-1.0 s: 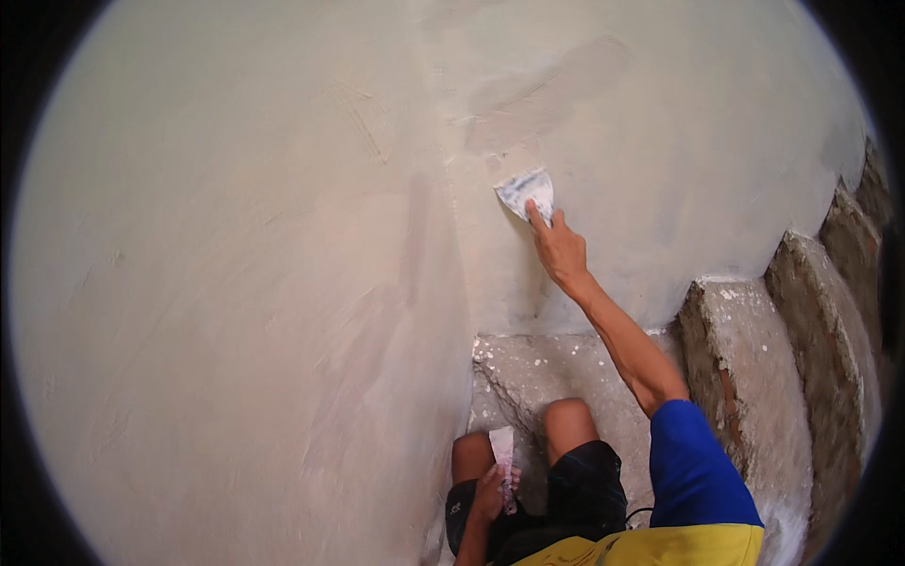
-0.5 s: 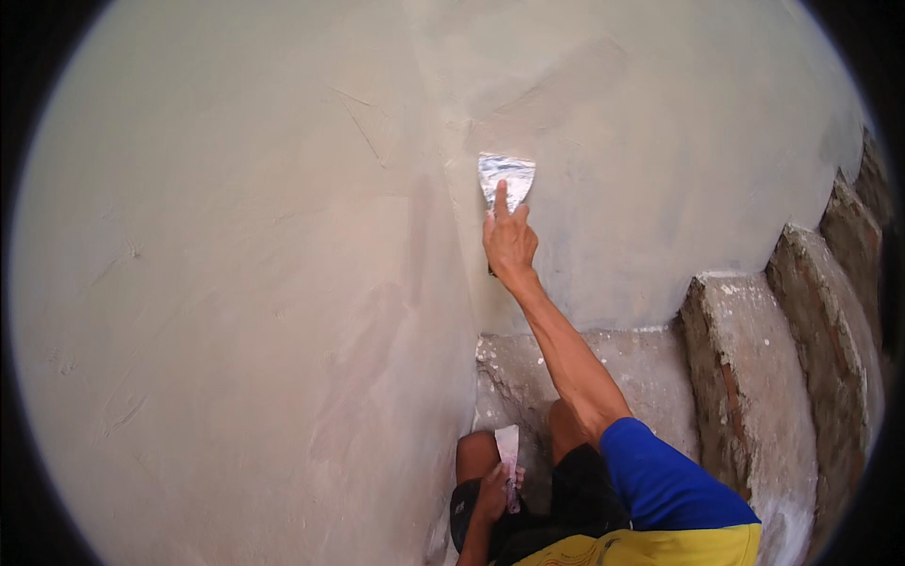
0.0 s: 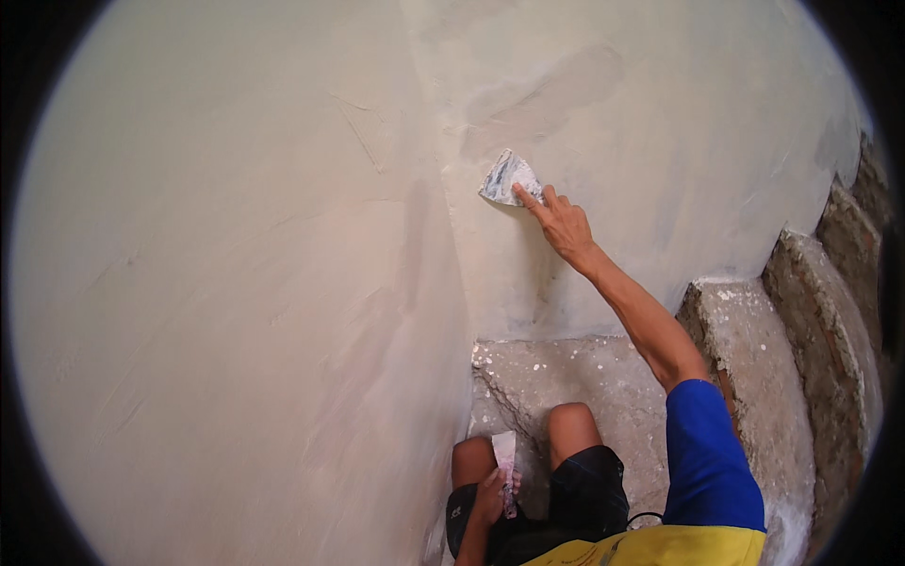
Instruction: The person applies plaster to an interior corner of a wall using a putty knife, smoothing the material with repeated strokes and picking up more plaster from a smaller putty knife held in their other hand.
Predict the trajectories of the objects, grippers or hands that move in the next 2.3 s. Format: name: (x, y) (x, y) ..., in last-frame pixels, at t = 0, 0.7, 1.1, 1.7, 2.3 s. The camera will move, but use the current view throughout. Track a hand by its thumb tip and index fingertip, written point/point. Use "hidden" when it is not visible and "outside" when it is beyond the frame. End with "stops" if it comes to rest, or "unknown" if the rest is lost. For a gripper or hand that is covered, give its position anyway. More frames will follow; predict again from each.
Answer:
wide metal putty knife: (513, 184) (516, 187) (521, 182) (499, 202) (521, 258)
right hand: (545, 210)/(517, 184) (502, 221)/(511, 185) (528, 221)/(520, 186) (487, 238)/(497, 199) (547, 275)/(526, 260)

